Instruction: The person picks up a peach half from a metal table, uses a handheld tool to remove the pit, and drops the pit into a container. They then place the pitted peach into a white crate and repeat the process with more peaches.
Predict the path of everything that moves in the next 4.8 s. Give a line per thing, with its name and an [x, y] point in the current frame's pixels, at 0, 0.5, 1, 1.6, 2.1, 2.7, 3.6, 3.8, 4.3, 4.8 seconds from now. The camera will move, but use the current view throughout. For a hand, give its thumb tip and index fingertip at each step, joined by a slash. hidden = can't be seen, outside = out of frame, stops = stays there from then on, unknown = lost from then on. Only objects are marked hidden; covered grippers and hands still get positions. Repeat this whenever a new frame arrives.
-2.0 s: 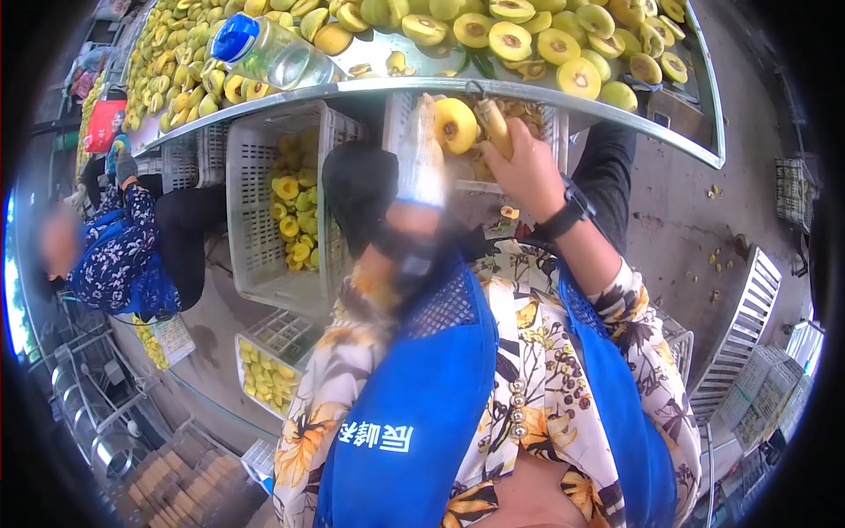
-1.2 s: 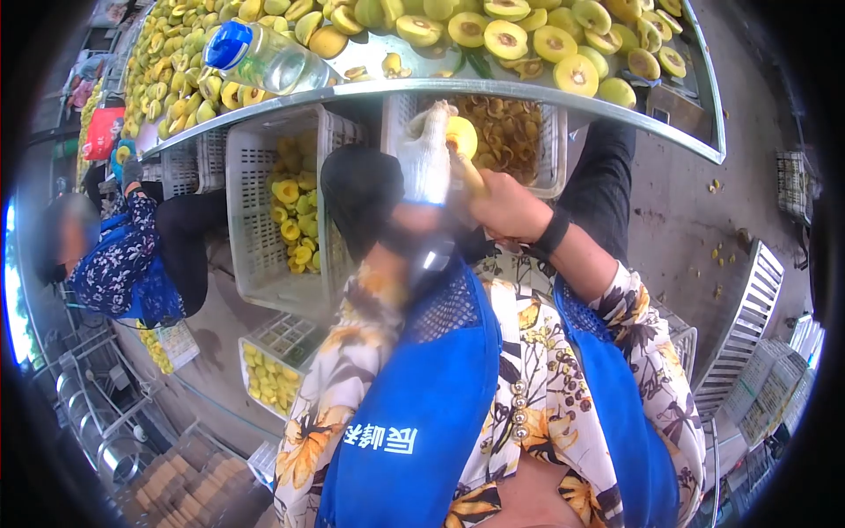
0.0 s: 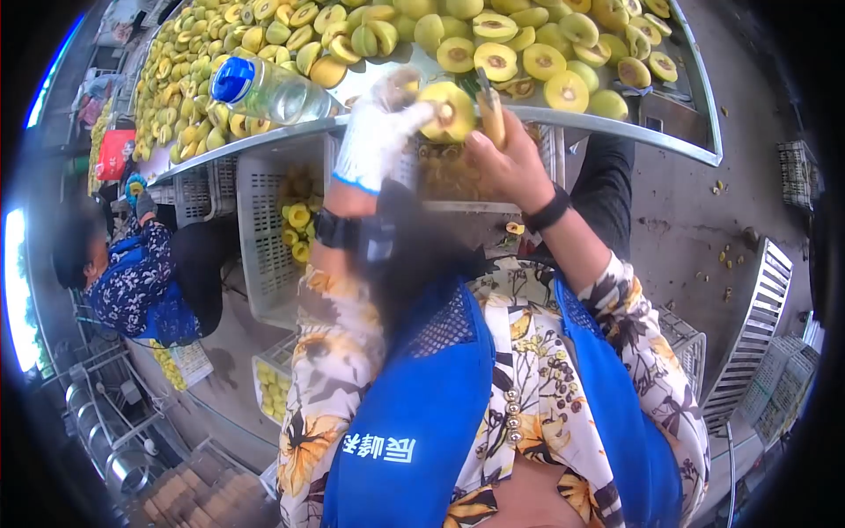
wooden-handled pitting tool: [490, 111] [479, 147] [470, 164] [507, 130] [469, 154] [472, 175] [463, 184] [454, 179] [456, 185] [495, 146]
yellow peach half: [446, 112] [444, 133] [459, 137] [467, 125] [447, 140] [455, 150] [467, 155] [456, 148] hidden hidden
yellow peach half: [429, 33] [429, 33] [429, 33] [429, 33] [429, 33] [429, 33] [429, 33] [429, 33] [429, 33] [405, 48]
left hand: [432, 101]/[415, 77] [414, 121]/[430, 113] [431, 112]/[453, 115] [415, 113]/[447, 106] [413, 116]/[445, 116] [442, 121]/[457, 126] [449, 118]/[467, 130] [427, 115]/[453, 132] [283, 123]/[265, 122] [409, 52]/[388, 43]
right hand: [472, 136]/[478, 119] [465, 174]/[483, 145] [478, 202]/[487, 185] [477, 134]/[475, 145] [464, 186]/[484, 171] [470, 203]/[476, 188] [454, 221]/[453, 213] [447, 219]/[443, 210] [450, 207]/[463, 198] [481, 165]/[492, 144]

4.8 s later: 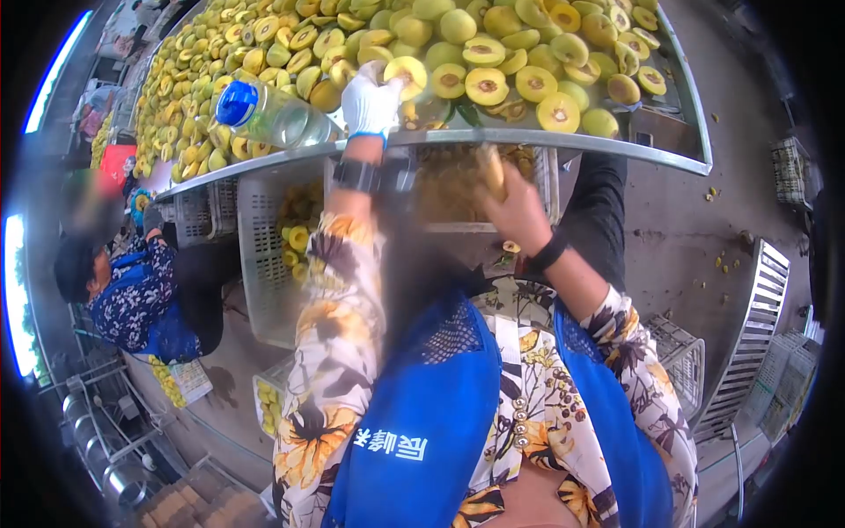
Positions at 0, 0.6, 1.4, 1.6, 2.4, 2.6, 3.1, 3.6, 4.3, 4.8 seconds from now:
wooden-handled pitting tool: [491, 169] [462, 159] [452, 195] [449, 206] [485, 181] [485, 153] [495, 181] [488, 215] [420, 259] [298, 260]
yellow peach half: [405, 77] [428, 161] [435, 178] [439, 180] [419, 163] [458, 162] [254, 245] hidden hidden hidden
left hand: [407, 77]/[387, 68] [392, 142]/[418, 134] [410, 138]/[435, 150] [424, 149]/[432, 156] [388, 124]/[419, 134] [410, 119]/[451, 135] [258, 223]/[265, 227] [292, 271]/[336, 252] [331, 210]/[446, 186] [223, 250]/[277, 202]
right hand: [478, 187]/[488, 167] [446, 183]/[464, 160] [461, 226]/[466, 216] [449, 230]/[455, 226] [469, 202]/[486, 195] [459, 176]/[484, 152] [487, 204]/[509, 171] [489, 240]/[502, 211] [407, 175]/[423, 135] [427, 311]/[406, 295]

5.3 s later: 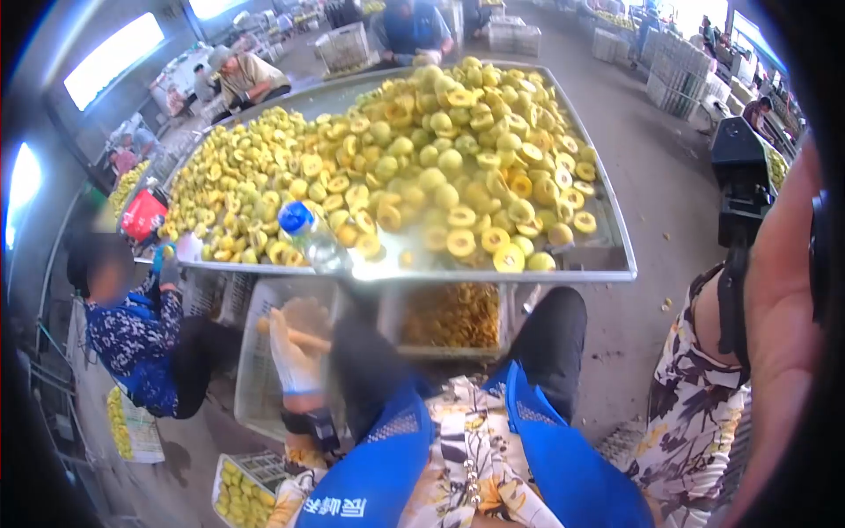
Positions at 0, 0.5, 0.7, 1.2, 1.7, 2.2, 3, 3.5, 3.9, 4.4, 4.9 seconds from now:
wooden-handled pitting tool: [298, 337] [335, 312] [350, 302] [386, 278] [461, 270] [521, 246] [521, 248] [516, 242] [517, 237] [435, 260] [443, 274]
yellow peach half: hidden hidden hidden hidden hidden hidden hidden [373, 194] [391, 225] [420, 289] [415, 299]
left hand: [269, 317]/[299, 306] [301, 264]/[331, 260] [301, 268]/[329, 263] [366, 251]/[395, 251] [455, 262]/[459, 254] [385, 251]/[369, 237] [379, 198]/[366, 192] [368, 187]/[377, 188] [350, 209]/[385, 203] [399, 251]/[422, 261] [397, 281]/[415, 281]
right hand: [704, 105]/[702, 75] [678, 92]/[678, 59] [679, 87]/[679, 50] [505, 180]/[512, 120] [455, 286]/[472, 281] [513, 253]/[527, 254] [515, 254]/[525, 252] [511, 252]/[524, 253] [507, 248]/[518, 248] [421, 278]/[424, 270] [429, 291]/[426, 288]

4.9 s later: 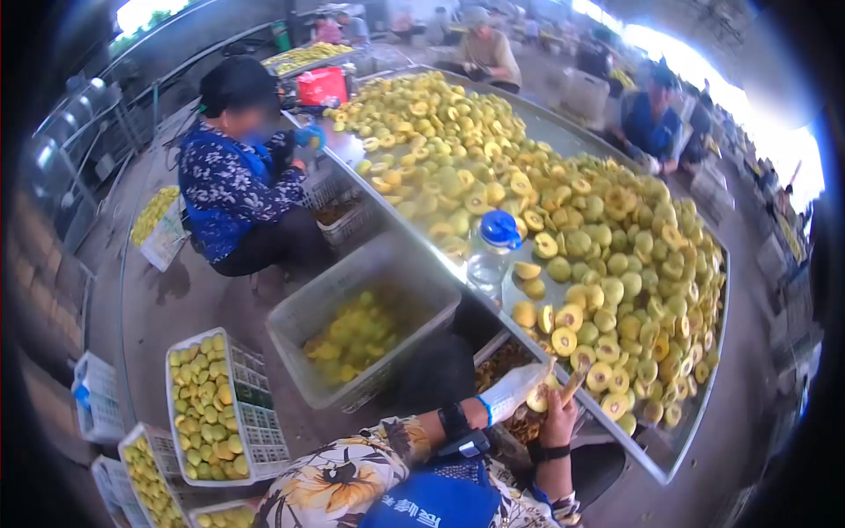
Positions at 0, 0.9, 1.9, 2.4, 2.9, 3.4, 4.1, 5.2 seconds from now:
wooden-handled pitting tool: [572, 387] [578, 401] [566, 396] [558, 396] [562, 395] [555, 395] [550, 391] [544, 403]
yellow peach half: [541, 393] [561, 377] [562, 376] [558, 380] [557, 375] [567, 373] [561, 373] [565, 383]
left hand: [544, 370]/[550, 377] [553, 351]/[565, 354] [557, 352]/[566, 358] [555, 355]/[564, 366] [553, 346]/[565, 357] [566, 369]/[567, 352] [566, 349]/[566, 358] [580, 361]/[575, 373]
right hand: [550, 391]/[549, 385] [576, 404]/[577, 402] [560, 409]/[562, 412] [551, 410]/[553, 415] [551, 408]/[560, 407] [543, 416]/[551, 417] [536, 410]/[541, 408] [524, 420]/[526, 415]

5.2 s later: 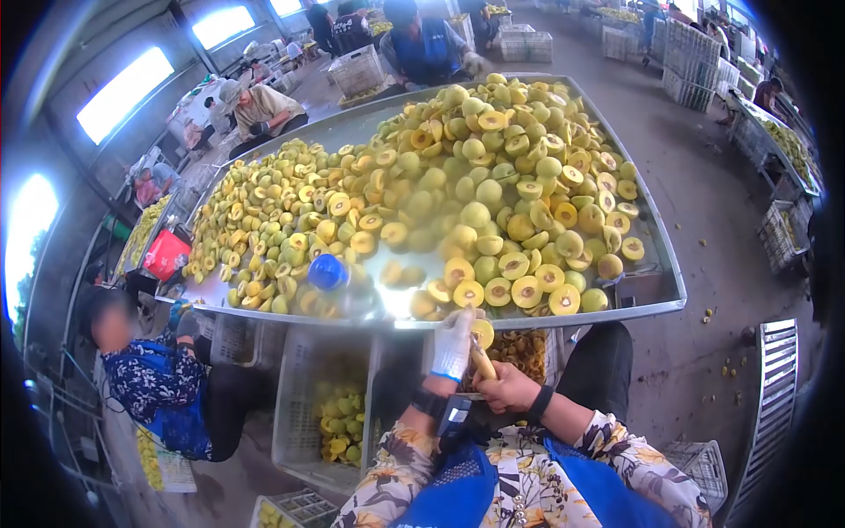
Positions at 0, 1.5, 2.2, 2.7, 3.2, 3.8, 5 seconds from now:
wooden-handled pitting tool: [482, 362] [494, 360] [483, 365] [474, 329] [487, 343] [485, 347] [483, 373]
yellow peach half: [424, 305] [424, 305] [435, 314] [446, 322] [474, 327] [477, 325] [354, 351]
left hand: [473, 309]/[483, 318] [427, 334]/[422, 334] [437, 300]/[417, 290] [418, 303]/[447, 299] [460, 314]/[468, 310] [456, 312]/[475, 313] [352, 336]/[348, 339]
right hand: [478, 388]/[476, 382] [480, 372]/[482, 368] [478, 379]/[482, 370] [479, 355]/[486, 334] [503, 366]/[505, 360] [493, 372]/[497, 363] [487, 389]/[493, 382]

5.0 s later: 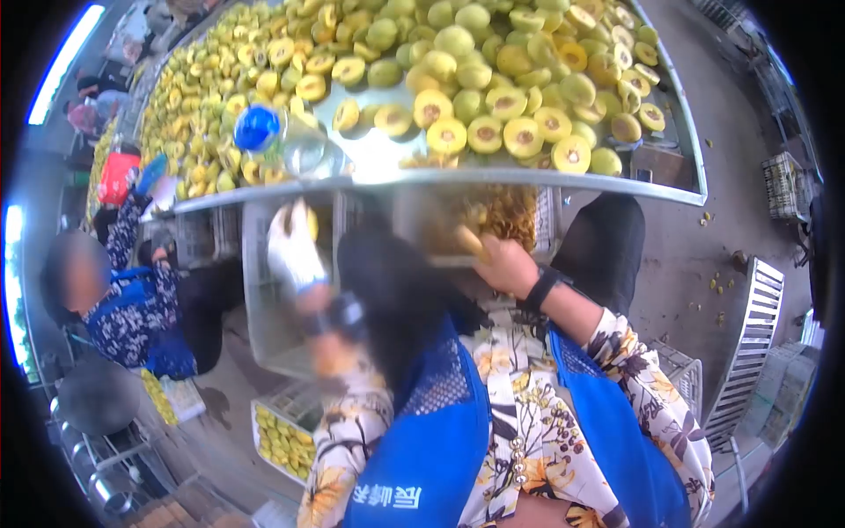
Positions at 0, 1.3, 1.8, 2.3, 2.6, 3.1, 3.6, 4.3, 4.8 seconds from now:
wooden-handled pitting tool: [469, 240] [474, 186] [455, 218] [463, 207] [462, 210] [461, 219] [467, 225] [503, 240] [497, 192]
yellow peach half: [392, 120] [439, 185] [431, 196] [442, 186] [443, 188] [451, 182] [400, 171] hidden hidden
yellow peach half: [346, 115] [346, 115] [346, 115] [346, 115] [346, 115] [346, 115] [346, 115] [401, 156] [463, 208]
left hand: [298, 205]/[296, 208] [405, 172]/[424, 160] [379, 167]/[439, 169] [401, 160]/[451, 161] [403, 148]/[451, 164] [429, 156]/[448, 160] [381, 146]/[402, 141] [372, 110]/[352, 93] [468, 207]/[463, 199]
right hand: [473, 263]/[481, 253] [460, 211]/[475, 199] [473, 248]/[482, 237] [478, 243]/[488, 232] [481, 244]/[490, 232] [458, 249]/[459, 241] [465, 267]/[454, 257] [498, 268]/[508, 258] [493, 200]/[484, 203]

